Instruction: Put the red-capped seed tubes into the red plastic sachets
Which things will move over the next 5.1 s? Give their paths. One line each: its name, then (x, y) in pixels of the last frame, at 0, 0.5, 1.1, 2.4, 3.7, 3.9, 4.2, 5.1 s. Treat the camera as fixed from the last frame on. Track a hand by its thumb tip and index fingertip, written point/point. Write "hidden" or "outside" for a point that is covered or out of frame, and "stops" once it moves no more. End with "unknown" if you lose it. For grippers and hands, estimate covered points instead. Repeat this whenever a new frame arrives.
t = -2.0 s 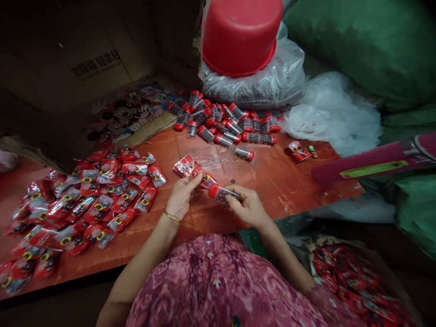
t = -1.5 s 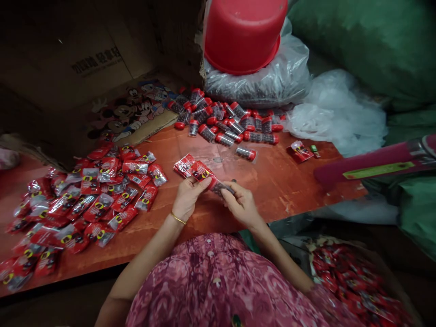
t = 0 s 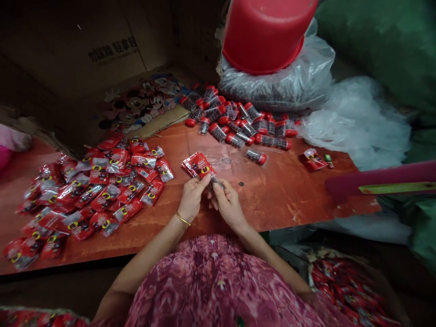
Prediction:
red plastic sachet: (204, 169) (200, 171) (183, 177) hidden hidden hidden hidden hidden
red-capped seed tube: (256, 156) (256, 156) (256, 156) (248, 169) (251, 172) (251, 172) (251, 172) (244, 196)
red plastic sachet: hidden hidden hidden hidden (214, 164) (216, 167) (220, 173) (223, 177)
left hand: (212, 174)/(214, 186) (209, 172)/(217, 176) (193, 177)/(203, 185) (199, 163)/(196, 162) (212, 167)/(212, 169) (219, 174)/(216, 175) (221, 172)/(215, 173) (222, 173)/(219, 178)
right hand: (214, 185)/(211, 188) (210, 189)/(206, 190) (192, 185)/(199, 191) (239, 182)/(235, 179) (222, 165)/(218, 176) (220, 173)/(215, 178) (235, 170)/(230, 176) (242, 199)/(241, 193)

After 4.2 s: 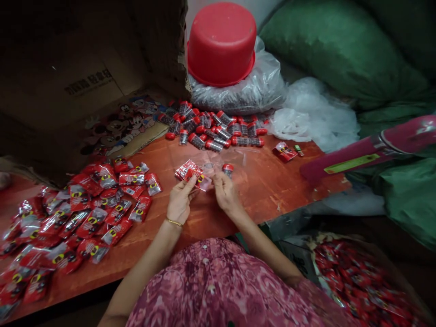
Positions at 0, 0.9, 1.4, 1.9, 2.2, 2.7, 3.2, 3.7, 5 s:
red-capped seed tube: (228, 171) (223, 196) (225, 197) (223, 197) (224, 200) (226, 199) (224, 201) (223, 200) (207, 193)
red plastic sachet: (200, 179) (203, 182) (202, 182) (200, 185) (202, 185) (200, 184) (206, 187) (210, 192) (195, 182)
left hand: (198, 178)/(196, 179) (200, 178)/(201, 184) (200, 176)/(201, 184) (203, 182)/(203, 186) (203, 180)/(203, 185) (201, 181)/(201, 189) (204, 182)/(204, 193) (204, 184)/(205, 192) (205, 185)/(207, 187)
right hand: (214, 174)/(212, 180) (223, 199)/(222, 194) (225, 199)/(225, 195) (224, 199)/(224, 197) (224, 204)/(224, 200) (226, 201)/(226, 199) (225, 204)/(224, 200) (223, 200)/(222, 198) (207, 198)/(207, 197)

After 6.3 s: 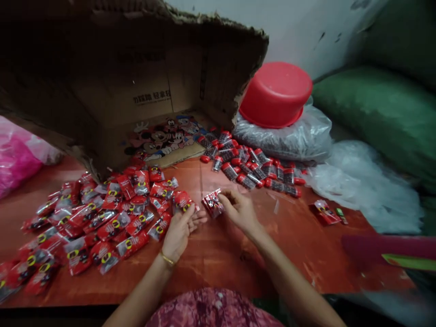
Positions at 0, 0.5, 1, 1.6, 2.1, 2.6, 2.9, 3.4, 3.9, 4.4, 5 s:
red plastic sachet: (185, 203) (173, 200) (180, 205) stops
seed tube with loose red cap: hidden hidden hidden hidden (289, 161) (292, 238) (280, 243) (270, 248) (261, 253) (317, 234) (324, 244)
bunch of red-capped seed tubes: (234, 159) (233, 148) (246, 172) (246, 178) (257, 177) stops
left hand: (197, 205)/(199, 208) (178, 207)/(179, 204) (184, 209)/(187, 205) (201, 217)/(206, 225) (238, 222)/(234, 213) (268, 244)/(267, 235) (262, 245)/(268, 238) (254, 247)/(264, 245) (255, 248)/(267, 248) (223, 205)/(222, 196) (225, 205)/(218, 195)
right hand: (218, 195)/(217, 196) (196, 140)/(204, 132) (221, 170)/(221, 158) (233, 152)/(238, 150) (285, 163)/(281, 161) (302, 237)/(291, 224) (274, 243)/(268, 236) (261, 242)/(258, 239) (260, 247)/(257, 239) (309, 224)/(315, 226) (246, 225)/(243, 223)

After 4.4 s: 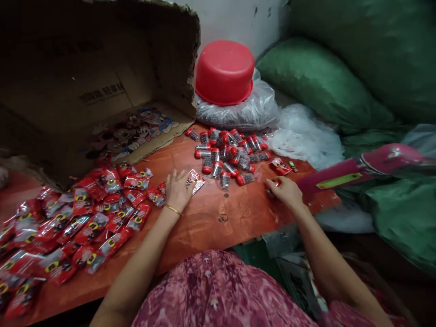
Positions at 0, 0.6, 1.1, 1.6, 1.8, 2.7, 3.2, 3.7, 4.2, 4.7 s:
red plastic sachet: hidden hidden hidden (194, 174) (195, 173) (198, 176) (198, 182) (199, 182) (210, 191) (209, 192)
red-capped seed tube: (225, 180) (225, 180) (225, 180) (225, 180) (225, 180) (225, 180) (225, 180) (225, 182) (230, 192) (224, 189)
left hand: (196, 183)/(194, 176) (198, 183)/(191, 177) (193, 176)/(191, 172) (194, 177)/(187, 166) (191, 177)/(189, 167) (192, 176)/(187, 167) (202, 185)/(199, 186) (200, 182)/(199, 187) (211, 190)/(209, 195) (212, 191)/(208, 198)
right hand: (268, 180)/(273, 180) (216, 194)/(215, 194) (213, 185)/(210, 182) (200, 174)/(202, 186) (201, 174)/(201, 185) (205, 171)/(204, 179) (201, 184)/(200, 195) (225, 184)/(230, 184) (233, 194)/(233, 194) (228, 190)/(228, 190)

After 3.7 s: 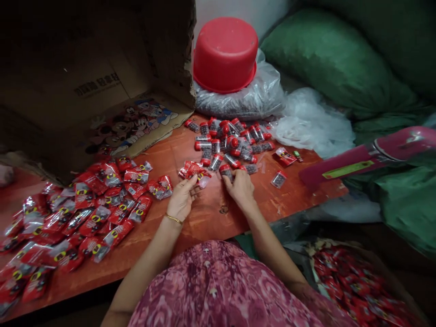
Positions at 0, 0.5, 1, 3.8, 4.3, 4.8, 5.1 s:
red plastic sachet: (198, 174) (210, 183) (209, 183) (196, 178) (184, 176) (190, 176) (189, 174)
red-capped seed tube: (227, 174) (231, 183) (225, 180) (206, 190) (201, 189) (204, 189) (202, 185)
left hand: (200, 174)/(198, 179) (211, 181)/(210, 187) (212, 182)/(209, 190) (204, 186)/(207, 183) (197, 176)/(199, 176) (204, 182)/(204, 181) (198, 182)/(202, 184)
right hand: (226, 176)/(231, 175) (233, 186)/(233, 185) (228, 181)/(229, 181) (210, 190)/(206, 192) (202, 194)/(198, 191) (199, 194)/(198, 192) (199, 190)/(197, 190)

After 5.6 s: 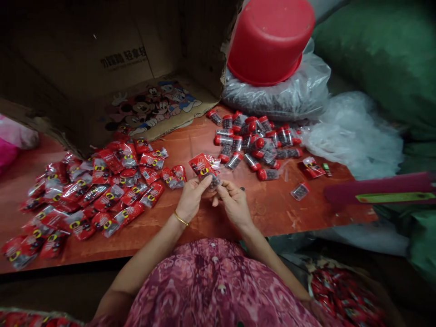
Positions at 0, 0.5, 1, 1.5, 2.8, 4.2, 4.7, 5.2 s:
red plastic sachet: (203, 168) (175, 169) (172, 174) (169, 179) stops
red plastic sachet: hidden hidden (209, 162) (214, 164) (222, 171) (223, 170) (209, 168) (192, 175)
red-capped seed tube: hidden hidden hidden hidden (239, 157) (239, 186) (220, 182) hidden
small red printed card: hidden hidden hidden hidden (203, 162) (178, 136) stops
left hand: (214, 177)/(215, 181) (184, 170)/(187, 177) (156, 165)/(169, 162) (214, 167)/(211, 164) (219, 161)/(214, 167) (234, 181)/(228, 174) (223, 170)/(222, 168) (207, 181)/(208, 179)
right hand: (217, 186)/(214, 185) (192, 174)/(191, 182) (211, 162)/(217, 155) (224, 163)/(221, 168) (233, 155)/(237, 164) (236, 185)/(232, 184) (225, 186)/(219, 184) (199, 188)/(210, 191)

